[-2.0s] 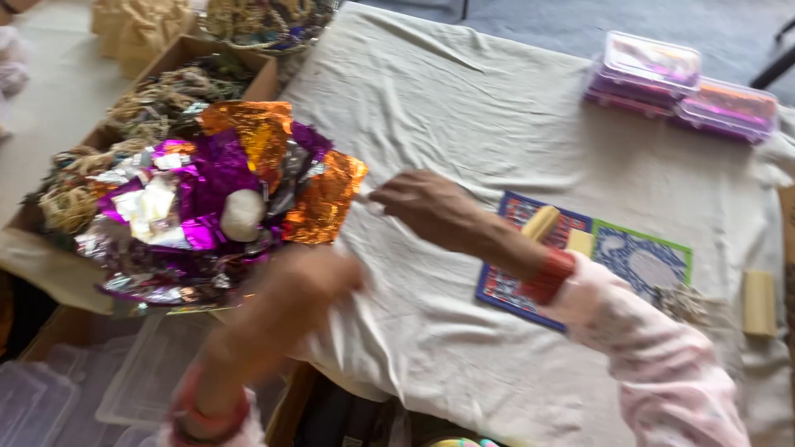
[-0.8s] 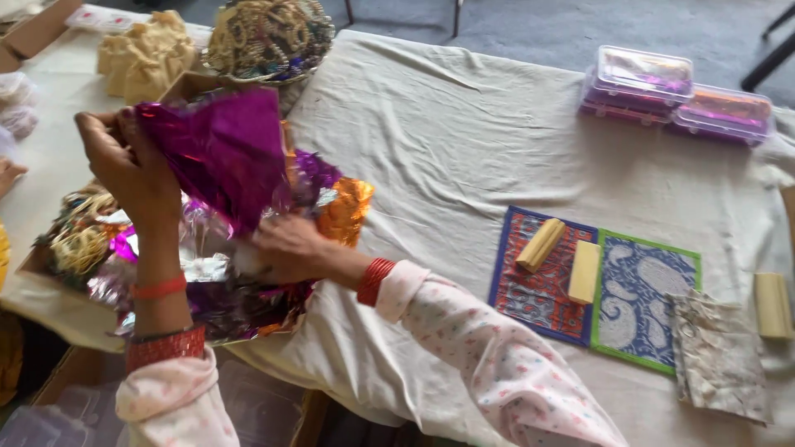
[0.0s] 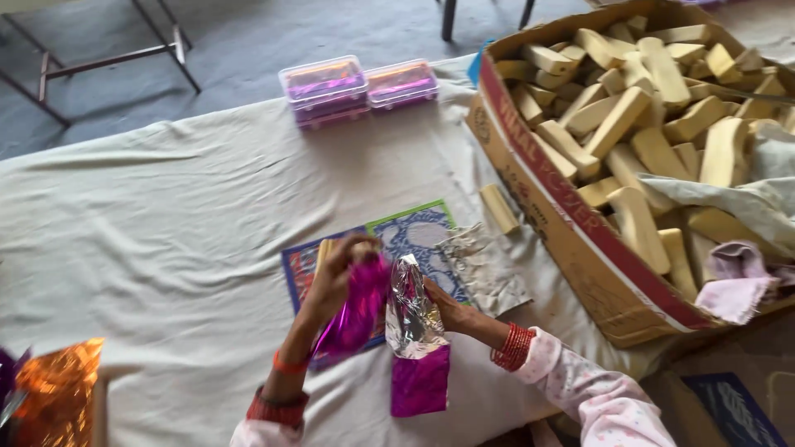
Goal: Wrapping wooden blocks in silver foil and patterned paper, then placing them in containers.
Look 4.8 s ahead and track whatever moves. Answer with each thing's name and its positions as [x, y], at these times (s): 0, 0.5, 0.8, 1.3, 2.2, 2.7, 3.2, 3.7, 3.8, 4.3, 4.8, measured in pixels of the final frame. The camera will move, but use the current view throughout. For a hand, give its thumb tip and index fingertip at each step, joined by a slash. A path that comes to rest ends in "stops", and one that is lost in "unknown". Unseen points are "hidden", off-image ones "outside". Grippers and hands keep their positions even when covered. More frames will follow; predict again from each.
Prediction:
large purple and silver foil sheet: [354, 310] [420, 328] [457, 291] [457, 291] [457, 291] [383, 391] [302, 318] [349, 286] [360, 285] [371, 290] [389, 318]
small folded purple and silver foil: [417, 338] [462, 294] [443, 268] [454, 179] [462, 161] [464, 170] stops
grooved wooden block: [324, 255] [324, 255] [324, 255] [324, 255] [324, 255] [319, 272] [378, 240] [409, 238] [419, 236] [467, 225] [467, 225]
grooved wooden block: [498, 209] [498, 209] [498, 209] [507, 187] [477, 169] [481, 182] stops
left hand: [370, 258]/[377, 245] [441, 323]/[442, 269] [450, 260]/[433, 215] [459, 171]/[426, 140] [400, 277]/[412, 244] [384, 413]/[403, 374] [285, 300]/[306, 285] [326, 275]/[358, 254] [334, 279]/[363, 257] [360, 298]/[369, 280] [366, 289]/[396, 281]
right hand: [396, 306]/[361, 289] [471, 240]/[468, 202] [480, 217]/[479, 187] [514, 218]/[501, 190] [474, 192]/[463, 176] [311, 319]/[295, 268] [410, 255]/[404, 246] [438, 247]/[427, 224] [413, 257]/[406, 232] [438, 249]/[436, 225] [414, 331]/[391, 266]

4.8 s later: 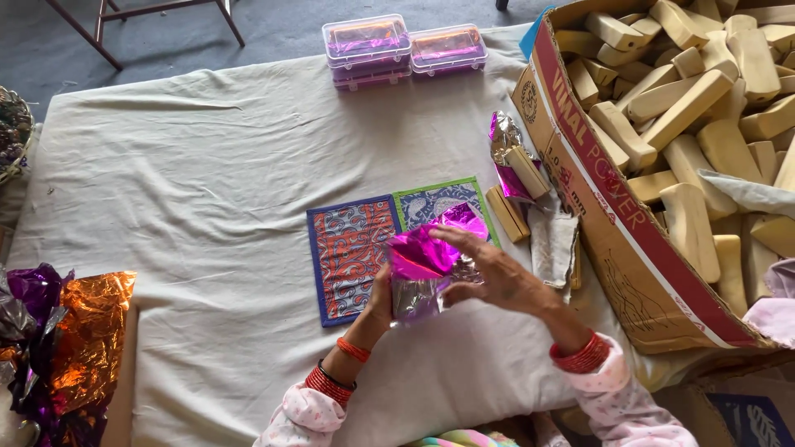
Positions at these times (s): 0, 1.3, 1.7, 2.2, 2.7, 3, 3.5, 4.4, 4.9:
large purple and silver foil sheet: [435, 261] [416, 269] [428, 244] [431, 227] [421, 224] [423, 226] [435, 244] [413, 230] [412, 223]
grooved wooden block: [507, 214] [507, 214] [507, 214] [507, 214] [507, 214] [507, 214] [506, 204] [416, 232] [416, 241]
grooved wooden block: [527, 173] [527, 173] [527, 173] [527, 173] [527, 173] [527, 173] [527, 173] [527, 173] [521, 155]
left hand: [398, 255]/[427, 253] [409, 236]/[419, 227] [443, 229]/[456, 207] [429, 210]/[430, 184] [423, 226]/[437, 203] [428, 227]/[439, 200] [435, 262]/[436, 224] [397, 258]/[393, 241] [398, 257]/[391, 242]
right hand: [441, 296]/[431, 230] [428, 276]/[421, 247] [420, 301]/[411, 253] [423, 307]/[399, 258] [400, 321]/[369, 278] [420, 371]/[385, 338] [510, 221]/[514, 188] [424, 220]/[416, 218] [521, 145]/[526, 130]

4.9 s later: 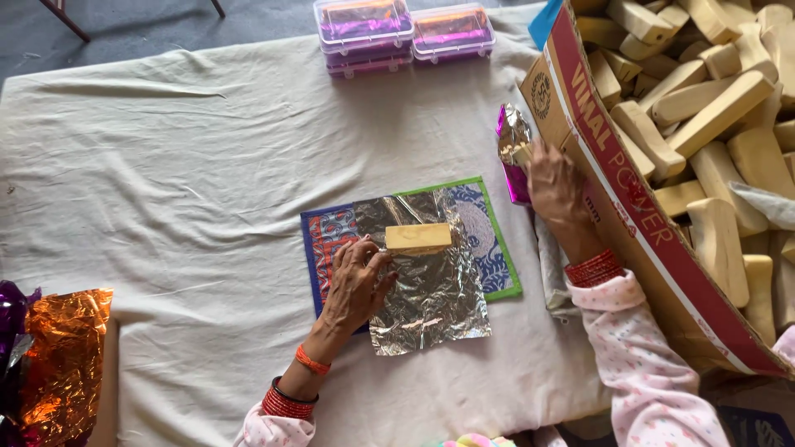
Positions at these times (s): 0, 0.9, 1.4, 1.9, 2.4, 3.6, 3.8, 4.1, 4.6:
large purple and silver foil sheet: [422, 273] [424, 284] [422, 283] [422, 284] [423, 283] [421, 274] [423, 275] [424, 279] [423, 295]
grooved wooden block: [528, 159] [403, 242] [408, 240] [410, 240] stops
left hand: [396, 275]/[389, 258] [376, 266]/[365, 237] [376, 268]/[368, 242] [378, 269]/[375, 256] [380, 268]/[376, 257] [372, 211]/[366, 205] [371, 213]/[363, 209] [373, 218]/[363, 202] [384, 257]/[381, 243]
right hand: [530, 150]/[536, 135] [423, 257]/[403, 208] [430, 253]/[418, 223] [432, 252]/[422, 224] [428, 250]/[420, 222] [437, 206]/[448, 198] [447, 204]/[446, 201] [449, 214]/[448, 206] [445, 240]/[443, 229]

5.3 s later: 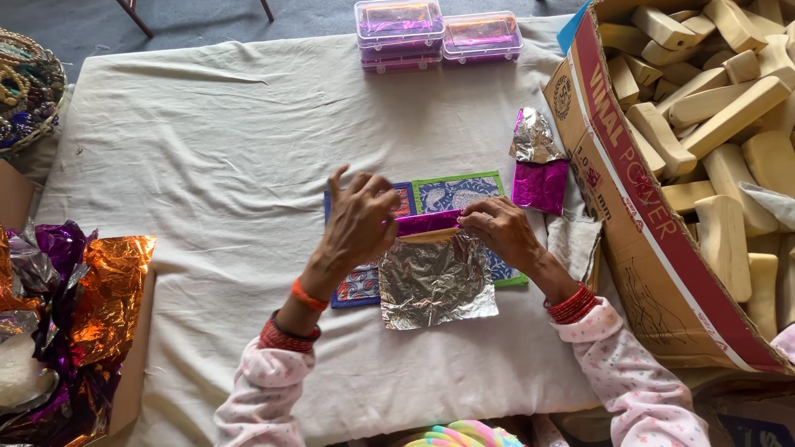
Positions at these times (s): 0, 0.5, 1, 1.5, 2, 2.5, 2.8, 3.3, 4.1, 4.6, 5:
left hand: [397, 213]/[396, 210] [434, 225]/[424, 220] [433, 225]/[415, 222] [432, 232]/[418, 217] [431, 247]/[415, 210] [419, 247]/[417, 211] [420, 252]/[421, 209] [419, 254]/[425, 209] [419, 246]/[422, 214] [405, 244]/[425, 210] [361, 205]/[362, 175]
right hand: [464, 228]/[462, 222] [477, 226]/[461, 214] [493, 209]/[492, 198] [444, 229]/[435, 207] [442, 239]/[432, 215] [446, 240]/[432, 221] [446, 249]/[454, 187] [443, 232]/[430, 204] [447, 251]/[433, 209] stops

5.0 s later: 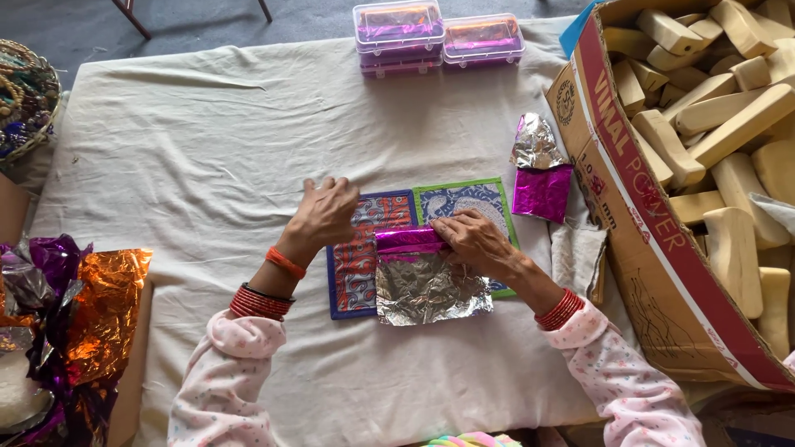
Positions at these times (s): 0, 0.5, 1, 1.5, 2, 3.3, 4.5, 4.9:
large purple and silver foil sheet: [431, 276] [437, 275] [439, 271] [440, 278] [430, 288] [439, 295] [441, 317] [437, 323]
left hand: [360, 218]/[361, 187] [433, 247]/[420, 218] [435, 257]/[423, 226] [436, 261]/[432, 229] [441, 268]/[425, 239] [431, 319]/[434, 262] [428, 333]/[422, 312] [428, 344]/[427, 310]
right hand: [445, 258]/[433, 220] [450, 256]/[431, 215] [445, 254]/[435, 210] [457, 253]/[443, 219] [453, 260]/[438, 240] [444, 300]/[447, 269] [446, 337]/[444, 301] [446, 344]/[444, 309]

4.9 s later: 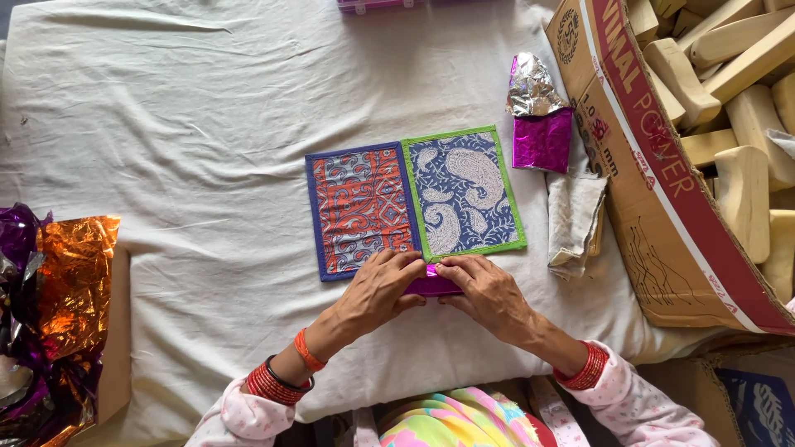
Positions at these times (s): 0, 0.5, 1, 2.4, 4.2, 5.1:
large purple and silver foil sheet: [434, 281] [441, 288] [486, 269] [433, 214] [361, 171] [325, 163]
empty clear plastic container: hidden hidden hidden hidden [681, 369] [437, 185]
left hand: [424, 302]/[422, 268] [426, 309]/[425, 275] [472, 297]/[473, 251] [420, 233]/[419, 212] [356, 192]/[363, 176] [320, 180]/[319, 165]
right hand: [443, 301]/[440, 266] [448, 307]/[448, 277] [502, 292]/[498, 261] unknown

